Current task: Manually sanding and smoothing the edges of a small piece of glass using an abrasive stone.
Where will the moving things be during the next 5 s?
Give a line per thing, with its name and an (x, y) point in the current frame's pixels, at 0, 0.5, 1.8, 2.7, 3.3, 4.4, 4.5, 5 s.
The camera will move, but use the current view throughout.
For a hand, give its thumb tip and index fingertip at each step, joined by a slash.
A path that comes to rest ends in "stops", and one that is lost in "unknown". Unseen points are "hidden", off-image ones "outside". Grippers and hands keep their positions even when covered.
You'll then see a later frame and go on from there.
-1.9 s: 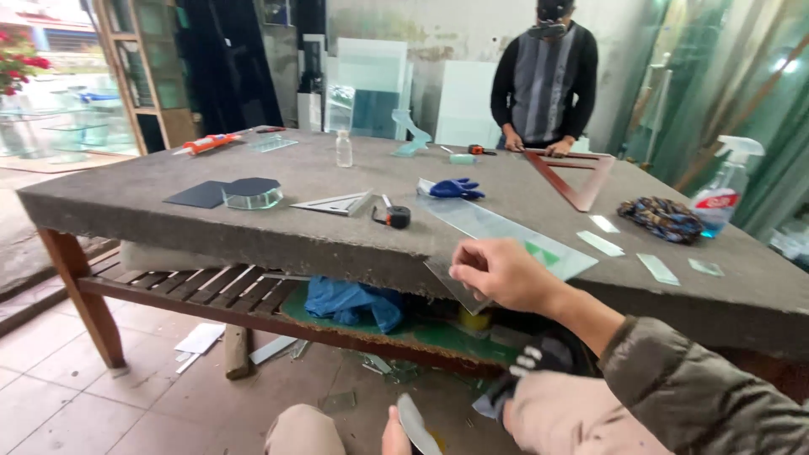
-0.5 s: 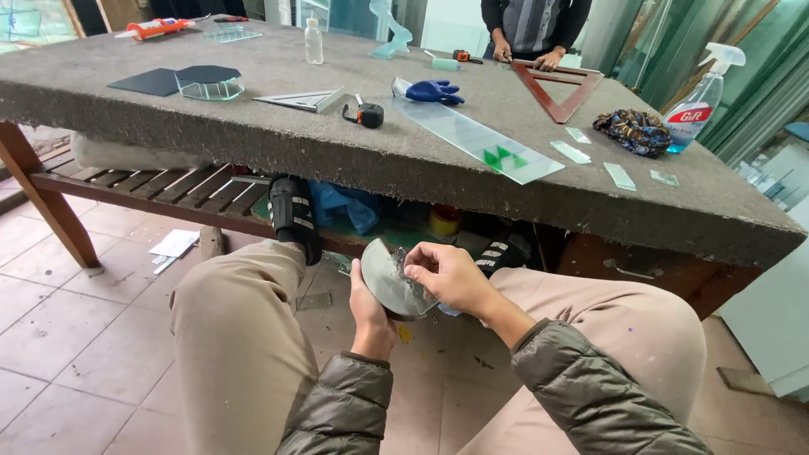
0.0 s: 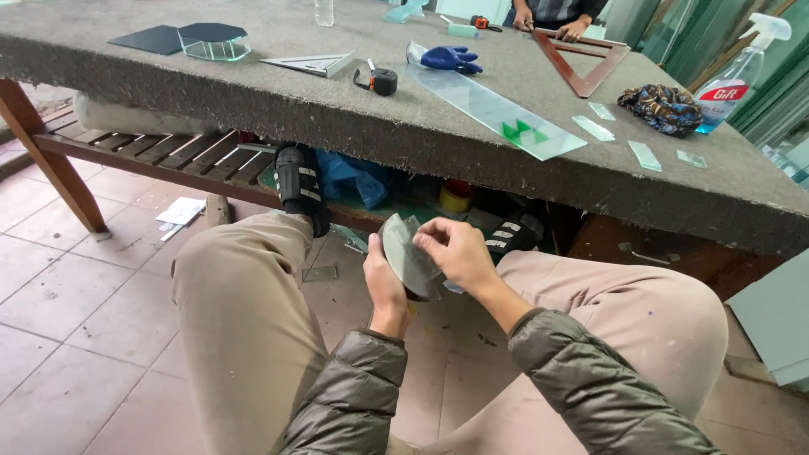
small rectangular glass piece: (421, 250) (422, 258) (426, 254) (420, 259) (405, 255) (427, 254) (419, 265) (422, 255)
right hand: (418, 241)/(415, 240) (412, 248)/(409, 249) (422, 237)/(425, 245) (417, 245)/(418, 250) (410, 268)/(413, 276) (424, 248)/(423, 251) stops

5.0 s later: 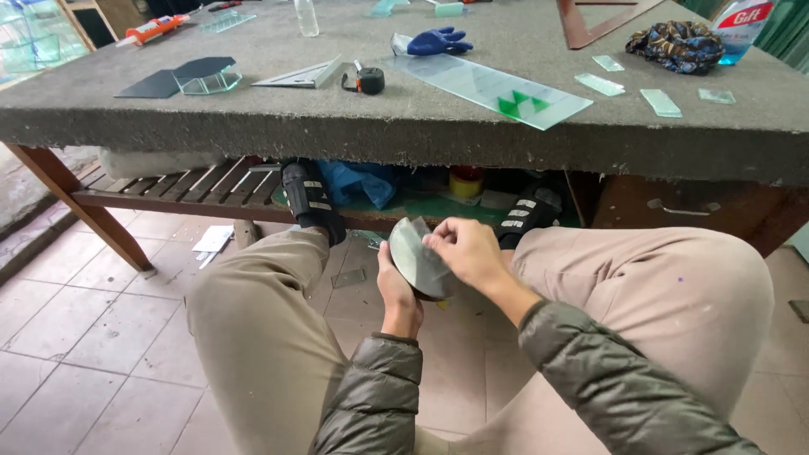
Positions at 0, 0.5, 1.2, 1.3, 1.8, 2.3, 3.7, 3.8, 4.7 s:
small rectangular glass piece: (431, 249) (426, 250) (417, 248) (416, 250) (436, 235) (441, 238) (422, 251) (421, 266) (426, 254)
left hand: (390, 237)/(417, 240) (390, 235)/(410, 235) (385, 238)/(410, 239) (382, 241)/(410, 243) (366, 239)/(392, 231) (386, 237)/(417, 234) (381, 239)/(396, 232) (380, 239)/(394, 233) (375, 230)/(399, 226)
right hand: (430, 244)/(431, 248) (427, 248)/(432, 252) (419, 257)/(431, 266) (421, 256)/(430, 264) (440, 229)/(437, 233) (434, 237)/(440, 227) (426, 263)/(434, 266) (429, 266)/(436, 269) (431, 254)/(430, 251)

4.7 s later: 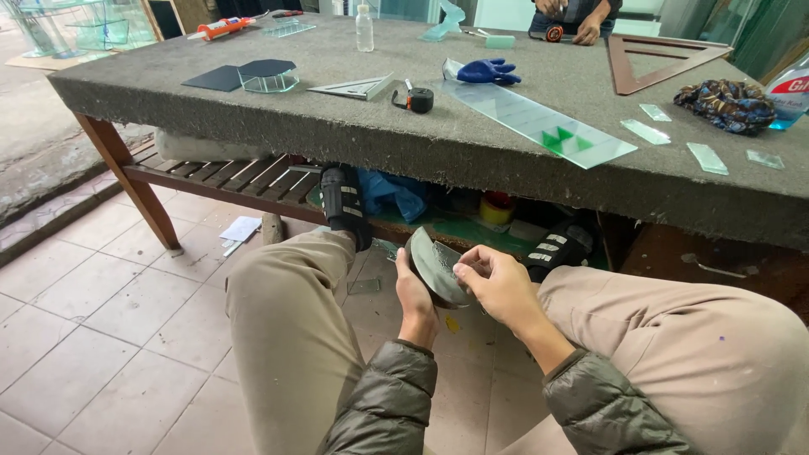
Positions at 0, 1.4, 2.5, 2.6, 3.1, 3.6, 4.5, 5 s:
small rectangular glass piece: (453, 269) (477, 255) (469, 258) (468, 258) (472, 263) (462, 276) stops
left hand: (408, 239)/(429, 239) (400, 253)/(435, 257) (406, 252)/(443, 264) (406, 252)/(443, 263) (408, 252)/(439, 251) (421, 244)/(444, 248) (421, 247)/(451, 254) (423, 250)/(452, 256)
right hand: (457, 270)/(456, 267) (477, 243)/(471, 247) (469, 246)/(472, 260) (468, 246)/(472, 260) (477, 255)/(471, 261) (461, 269)/(461, 258) (461, 259)/(461, 261) (461, 262)/(462, 264)

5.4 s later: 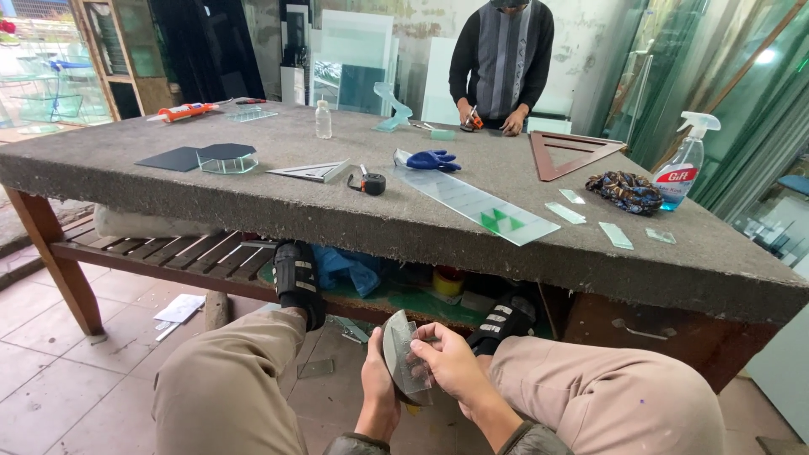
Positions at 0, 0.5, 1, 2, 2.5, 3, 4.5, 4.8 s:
small rectangular glass piece: (417, 356) (409, 361) (420, 354) (436, 330) (413, 359) (410, 370) (421, 345) (416, 352)
left hand: (377, 330)/(406, 335) (376, 331)/(406, 335) (375, 336)/(406, 337) (383, 328)/(402, 327) (379, 329)/(393, 330) (373, 333)/(393, 345) (380, 333)/(406, 338) (383, 335)/(407, 340)
right hand: (414, 342)/(413, 342) (408, 347)/(407, 347) (412, 346)/(412, 348) (437, 324)/(439, 322) (413, 348)/(414, 343) (409, 357)/(406, 356) (423, 335)/(424, 337) (422, 341)/(424, 346)

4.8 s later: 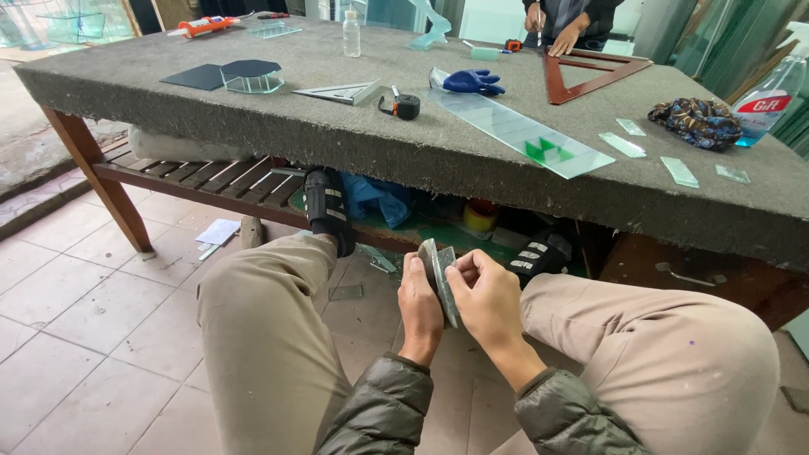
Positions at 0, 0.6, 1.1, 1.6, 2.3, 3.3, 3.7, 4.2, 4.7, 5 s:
grey half-round abrasive stone: (435, 278) (443, 286) (451, 287) (447, 287) (447, 272) (444, 273) (415, 270) (430, 272) (441, 278) (429, 279)
small rectangular glass piece: (447, 278) (454, 272) (459, 272) (457, 268) (462, 261) (458, 265) (448, 282) (455, 277) (451, 280) (443, 295)
left hand: (414, 259)/(438, 265) (423, 260)/(437, 272) (435, 267)/(442, 268) (434, 266)/(439, 270) (443, 262)/(445, 264) (441, 262)/(444, 263) (400, 257)/(402, 248) (415, 242)/(423, 236) (421, 251)/(427, 245) (414, 255)/(425, 251)

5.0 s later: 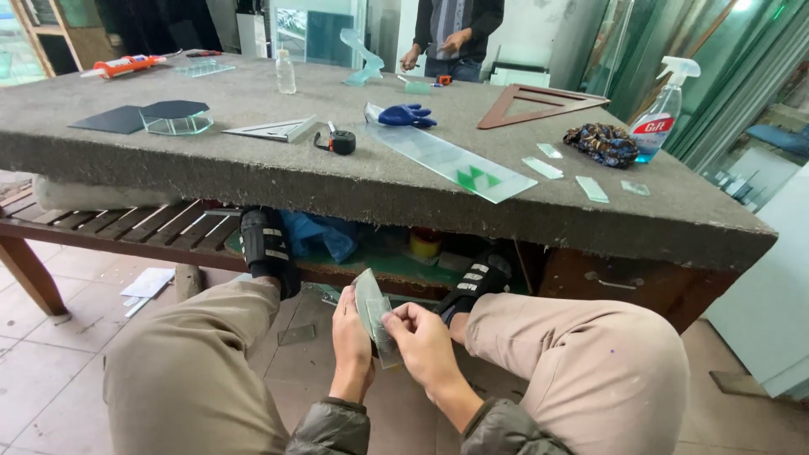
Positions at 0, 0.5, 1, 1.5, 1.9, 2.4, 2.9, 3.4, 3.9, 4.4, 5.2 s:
grey half-round abrasive stone: (373, 316) (406, 321) (382, 315) (381, 317) (382, 316) (381, 315) (377, 315) (385, 319) (388, 320) (387, 319) (378, 324)
small rectangular glass piece: (387, 331) (432, 270) (412, 287) (401, 302) (399, 305) (393, 311) (386, 312) (388, 307) (391, 306) (393, 307) (387, 323)
left hand: (354, 293)/(366, 287) (376, 287)/(394, 285) (355, 286)/(361, 279) (362, 287)/(365, 279) (362, 289)/(364, 282) (358, 290)/(359, 284) (354, 293)/(366, 288) (360, 296)/(377, 305) (361, 295)/(377, 308) (363, 294)/(380, 308) (358, 292)/(376, 302)
right hand: (390, 305)/(392, 318) (437, 260)/(431, 270) (419, 274)/(413, 280) (405, 288)/(401, 292) (402, 291)/(399, 296) (397, 301)/(398, 304) (388, 302)/(387, 305) (388, 302)/(385, 307) (391, 301)/(389, 307) (390, 305)/(388, 311) (386, 315)/(384, 326)

